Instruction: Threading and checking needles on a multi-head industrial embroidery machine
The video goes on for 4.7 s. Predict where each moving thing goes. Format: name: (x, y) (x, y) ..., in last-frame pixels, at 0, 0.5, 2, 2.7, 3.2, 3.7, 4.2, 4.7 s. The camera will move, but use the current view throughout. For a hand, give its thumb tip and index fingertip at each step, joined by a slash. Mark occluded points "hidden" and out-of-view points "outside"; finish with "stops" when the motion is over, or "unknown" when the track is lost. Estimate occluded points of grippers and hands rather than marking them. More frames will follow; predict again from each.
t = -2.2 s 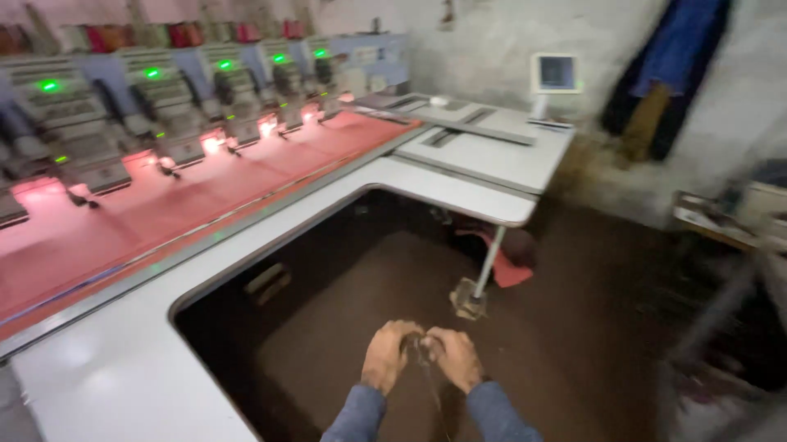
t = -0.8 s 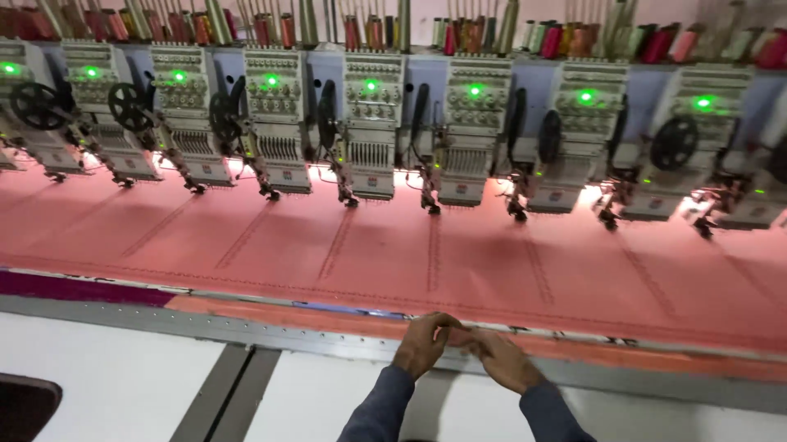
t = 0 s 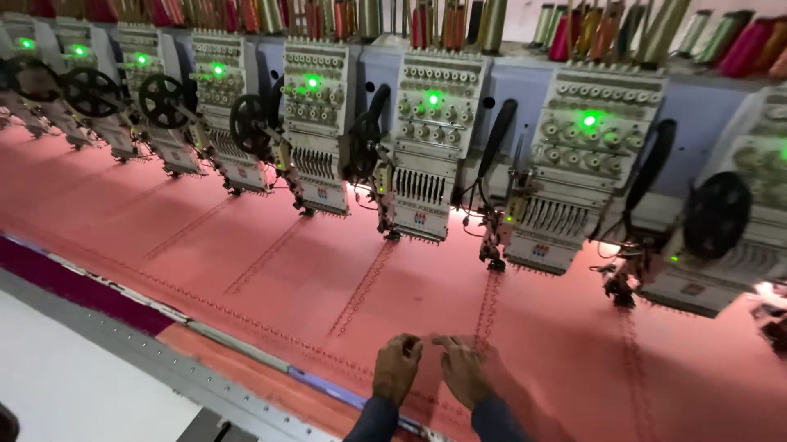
left hand: (417, 345)/(416, 343) (388, 298)/(388, 297) (384, 236)/(386, 232) (376, 241)/(375, 246) (373, 243)/(374, 245) (379, 246)/(382, 241) (384, 244)/(383, 239) (390, 241)/(383, 239)
right hand: (443, 356)/(428, 344) (426, 304)/(420, 298) (404, 264)/(401, 260) (390, 229)/(389, 230) (393, 235)/(390, 226) (419, 259)/(417, 256) (413, 265)/(409, 264) (410, 268)/(408, 266)

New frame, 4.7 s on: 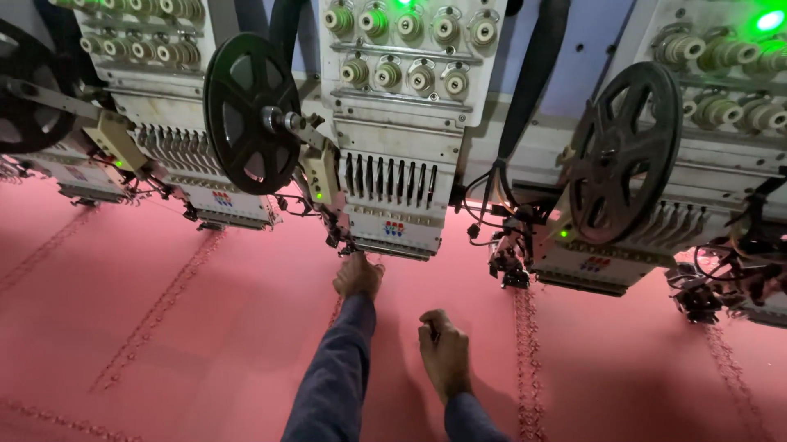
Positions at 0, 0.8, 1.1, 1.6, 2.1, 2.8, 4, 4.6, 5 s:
left hand: (378, 265)/(365, 260) (367, 268)/(369, 269) (370, 272)/(374, 265) (380, 275)/(375, 274) (376, 279)/(368, 274) (390, 269)/(372, 262) (378, 286)/(376, 277) (413, 366)/(415, 374) (479, 352)/(484, 362)
right hand: (427, 329)/(422, 324) (423, 331)/(420, 329) (425, 335)/(422, 334) (427, 336)/(426, 337) (425, 335)/(425, 337) (424, 338)/(422, 340) (420, 341)/(419, 344) (430, 326)/(410, 324) (498, 349)/(502, 368)

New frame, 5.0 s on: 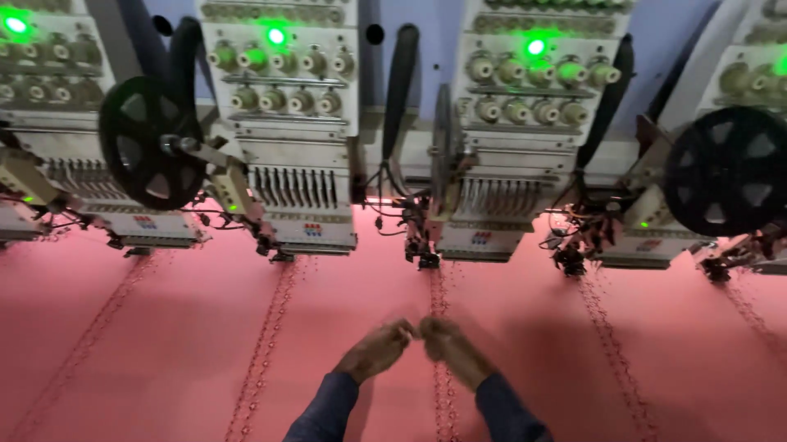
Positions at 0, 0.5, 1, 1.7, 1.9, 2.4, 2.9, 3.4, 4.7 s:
left hand: (408, 331)/(413, 338) (428, 279)/(426, 283) (429, 261)/(427, 258) (434, 275)/(434, 272) (448, 305)/(446, 301) (485, 339)/(491, 344) (462, 335)/(470, 338) (456, 316)/(458, 314) (466, 275)/(465, 269)
right hand: (421, 324)/(426, 340) (486, 337)/(477, 340) (476, 335)/(471, 348) (471, 307)/(463, 317) (473, 298)/(462, 303) (448, 258)/(455, 260) (455, 270)/(447, 262) (484, 344)/(476, 357) (511, 325)/(503, 328)

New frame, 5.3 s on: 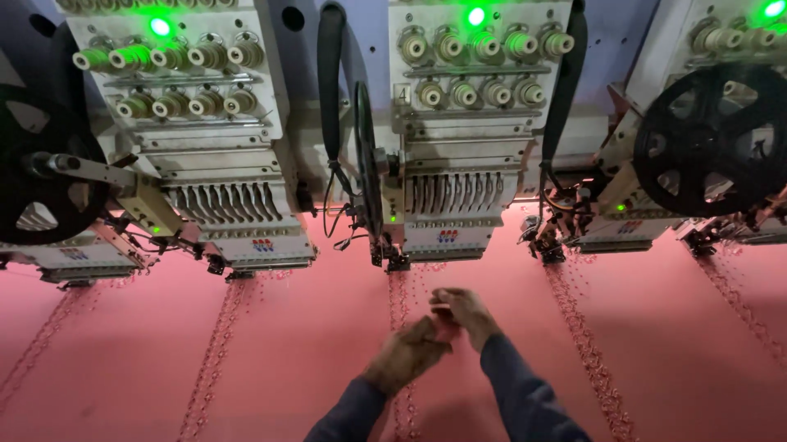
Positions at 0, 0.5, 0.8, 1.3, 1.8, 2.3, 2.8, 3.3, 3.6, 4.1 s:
loose pale thread: hidden (441, 347) (432, 343) (427, 363) (422, 381) (447, 393) (483, 406) (520, 419) (543, 427) hidden
left hand: (443, 348)/(446, 351) (432, 336)/(437, 340) (414, 331)/(423, 334) (445, 389)/(460, 374) (388, 386)/(375, 357) outside/(488, 436) (409, 417)/(400, 384) outside outside/(451, 417) outside
right hand: (442, 290)/(433, 294) (417, 257)/(416, 255) (426, 270)/(422, 273) (481, 356)/(469, 340) (446, 407)/(455, 365) (483, 410)/(480, 374) outside/(470, 415) outside/(502, 414) outside/(566, 408) outside/(501, 433)

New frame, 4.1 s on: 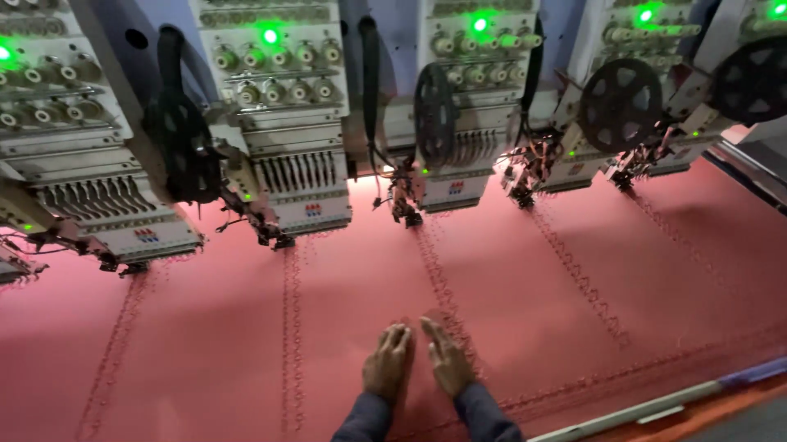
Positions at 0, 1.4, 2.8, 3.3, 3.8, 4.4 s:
left hand: (408, 350)/(409, 333) (391, 219)/(389, 215) (394, 233)/(397, 226) (392, 240)/(393, 237) (379, 227)/(380, 226) (383, 220)/(382, 216)
right hand: (433, 349)/(422, 321) (447, 274)/(442, 263) (441, 271)/(433, 266) (437, 264)/(429, 261) (408, 249)/(404, 248) (406, 251)/(401, 246)

